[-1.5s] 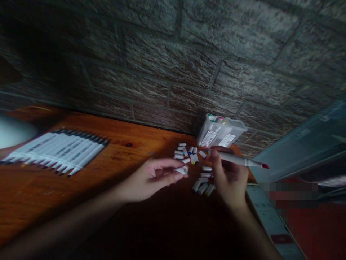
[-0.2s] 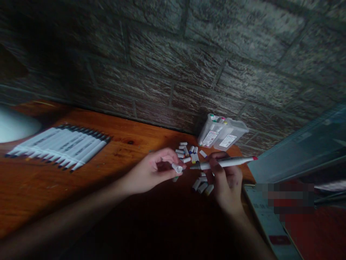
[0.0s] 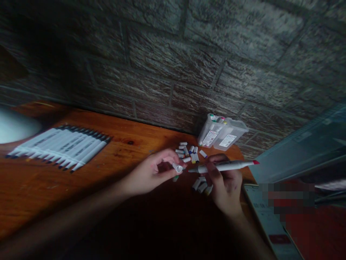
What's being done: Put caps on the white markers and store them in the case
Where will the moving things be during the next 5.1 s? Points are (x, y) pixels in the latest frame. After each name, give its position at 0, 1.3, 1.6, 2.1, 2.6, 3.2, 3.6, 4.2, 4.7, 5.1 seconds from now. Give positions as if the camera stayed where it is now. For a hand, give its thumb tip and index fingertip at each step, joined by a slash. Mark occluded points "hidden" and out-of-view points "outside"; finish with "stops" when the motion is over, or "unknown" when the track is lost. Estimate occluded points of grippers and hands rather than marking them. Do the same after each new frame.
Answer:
white marker with red tip: (224, 167) (216, 183) (220, 184) (206, 185) (226, 172) (210, 186) (221, 174) (228, 173) (214, 176) (215, 178)
white cap with purple end: (178, 169) (178, 174) (177, 169) (176, 170) (174, 164) (176, 168) (171, 157) (174, 168) stops
left hand: (180, 171)/(182, 167) (179, 174)/(184, 174) (179, 171)/(182, 170) (179, 173)/(183, 171) (177, 167)/(179, 163) (178, 169)/(182, 168) (173, 161)/(177, 157) (177, 169)/(180, 166) (178, 170)/(182, 168) (178, 171)/(182, 169)
right hand: (208, 163)/(206, 167) (190, 177)/(190, 176) (194, 177)/(192, 176) (187, 178)/(185, 175) (204, 168)/(200, 174) (187, 178)/(187, 173) (202, 167)/(199, 174) (209, 166)/(204, 170) (194, 172)/(191, 173) (194, 173)/(191, 174)

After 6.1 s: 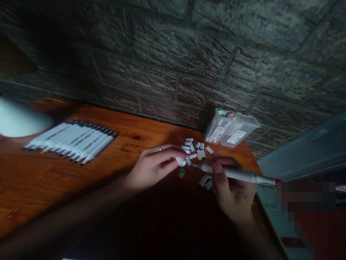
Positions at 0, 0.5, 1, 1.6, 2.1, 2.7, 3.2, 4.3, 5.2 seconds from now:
white marker with red tip: (236, 174) (244, 160) (252, 153) (249, 152) (229, 160) (223, 169) (228, 169) (220, 171) (217, 170)
white cap with purple end: (181, 162) (178, 150) (172, 148) (171, 160) (177, 168) (177, 168) hidden hidden hidden
white cap with red end: hidden (213, 175) (213, 175) (213, 175) (213, 175) (210, 174) (199, 164) (194, 166) (195, 166)
left hand: (182, 162)/(188, 160) (182, 157)/(184, 150) (179, 151)/(180, 150) (178, 166)/(179, 158) (182, 162)/(178, 158) (181, 163)/(176, 166) (188, 167)/(189, 164) (189, 167)/(190, 171) (190, 169)/(189, 173)
right hand: (210, 167)/(208, 166) (230, 151)/(220, 155) (244, 144)/(242, 152) (244, 142)/(238, 151) (216, 161)/(210, 154) (212, 176)/(212, 171) (203, 169)/(210, 161) (198, 169)/(201, 163) (196, 168)/(200, 162)

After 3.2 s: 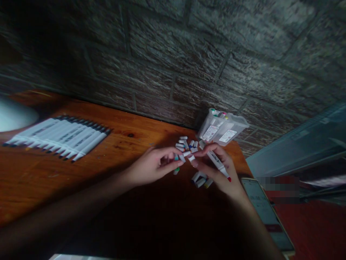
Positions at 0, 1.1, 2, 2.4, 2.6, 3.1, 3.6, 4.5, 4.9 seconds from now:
white marker with red tip: (218, 164) (211, 166) (208, 166) (208, 166) (208, 166) (209, 168) (209, 167) (204, 167) (206, 166)
white cap with red end: (191, 158) (187, 161) (187, 160) (187, 160) (188, 160) (187, 159) (185, 160) (181, 161) (180, 161)
left hand: (181, 163)/(182, 161) (182, 163)/(183, 167) (183, 165)/(182, 169) (183, 163)/(184, 165) (182, 163)/(183, 164) (184, 160)/(184, 159) (184, 163)/(187, 157) (184, 160)/(182, 161) (184, 162)/(184, 160)
right hand: (195, 165)/(202, 157) (190, 164)/(194, 159) (189, 164)/(192, 159) (189, 164)/(193, 159) (190, 164)/(193, 158) (189, 164)/(193, 158) (188, 165)/(193, 159) (183, 167)/(187, 157) (188, 164)/(190, 160)

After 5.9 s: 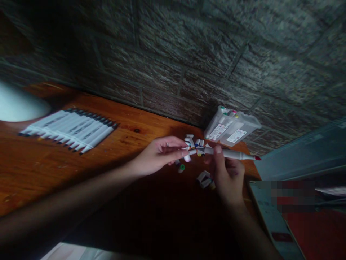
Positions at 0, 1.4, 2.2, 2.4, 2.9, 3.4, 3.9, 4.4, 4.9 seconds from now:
white marker with red tip: (228, 154) (221, 155) (210, 155) (211, 156) (211, 157) (204, 163) (202, 158) (204, 159) (176, 131)
white cap with red end: (187, 157) (184, 155) (181, 156) (182, 158) (183, 161) (187, 171) (187, 166) (186, 164) (183, 155)
left hand: (189, 154)/(190, 149) (190, 163)/(189, 158) (190, 164)/(193, 160) (190, 164)/(191, 162) (192, 171)/(195, 167) (191, 179)/(191, 176) (191, 177)/(191, 173) (191, 172)/(191, 168) (186, 147)/(188, 150)
right hand: (215, 148)/(207, 162) (212, 150)/(208, 153) (200, 155)/(197, 153) (205, 151)/(195, 161) (204, 153)/(195, 163) (191, 164)/(189, 166) (197, 157)/(195, 163) (199, 158)/(197, 159) (190, 163)/(192, 157)

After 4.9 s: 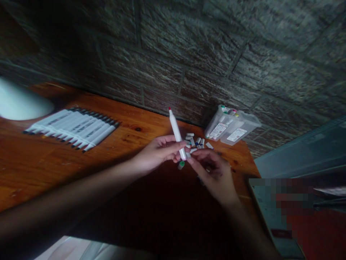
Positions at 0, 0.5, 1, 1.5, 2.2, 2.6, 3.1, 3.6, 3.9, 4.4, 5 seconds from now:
white marker with red tip: (176, 131) (172, 133) (172, 136) (179, 144) (206, 138) (215, 137) (212, 143) (213, 141) (208, 142) (201, 146) (196, 149)
white cap with red end: (183, 155) (186, 153) (189, 152) (201, 160) (209, 160) (214, 157) (215, 162) (214, 160) (211, 164) (197, 169) (193, 174)
left hand: (186, 146)/(187, 150) (185, 146)/(187, 144) (179, 132)/(190, 144) (189, 146)/(196, 143) (175, 131)/(180, 144) (178, 137)/(181, 149) (180, 138)/(181, 152) (182, 146)/(166, 157) (184, 151)/(178, 164) (186, 155)/(182, 165) (187, 155)/(180, 165)
right hand: (190, 162)/(191, 156) (189, 163)/(192, 156) (192, 161)/(191, 154) (192, 159)/(191, 153) (211, 145)/(203, 147) (217, 143)/(207, 143) (217, 144)/(204, 149) (217, 142)/(206, 150) (210, 146)/(204, 148) (198, 154)/(198, 148) (193, 157)/(193, 148)

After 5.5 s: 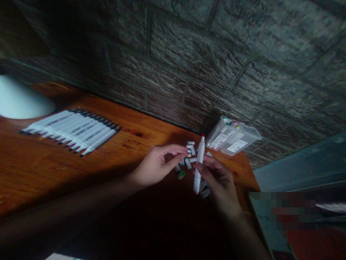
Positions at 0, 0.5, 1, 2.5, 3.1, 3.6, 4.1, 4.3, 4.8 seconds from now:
white marker with red tip: (200, 160) (207, 158) (202, 158) (206, 158) (198, 161) (177, 133) (177, 136) (176, 132) (162, 143)
white cap with red end: (197, 186) (192, 173) (188, 177) (192, 163) (184, 166) hidden hidden hidden hidden
left hand: (187, 156)/(190, 154) (185, 157)/(182, 161) (187, 170)/(189, 166) (190, 171)/(191, 166) (189, 169)/(194, 161) (174, 143)/(175, 137) (175, 145)/(177, 137) (174, 144)/(174, 135) (162, 149)/(158, 150)
right hand: (198, 166)/(198, 157) (204, 161)/(201, 156) (207, 163)/(203, 157) (209, 161)/(203, 159) (205, 165)/(197, 162) (206, 162)/(198, 161) (204, 163)/(196, 167) (192, 167)/(189, 165) (178, 177)/(179, 178)

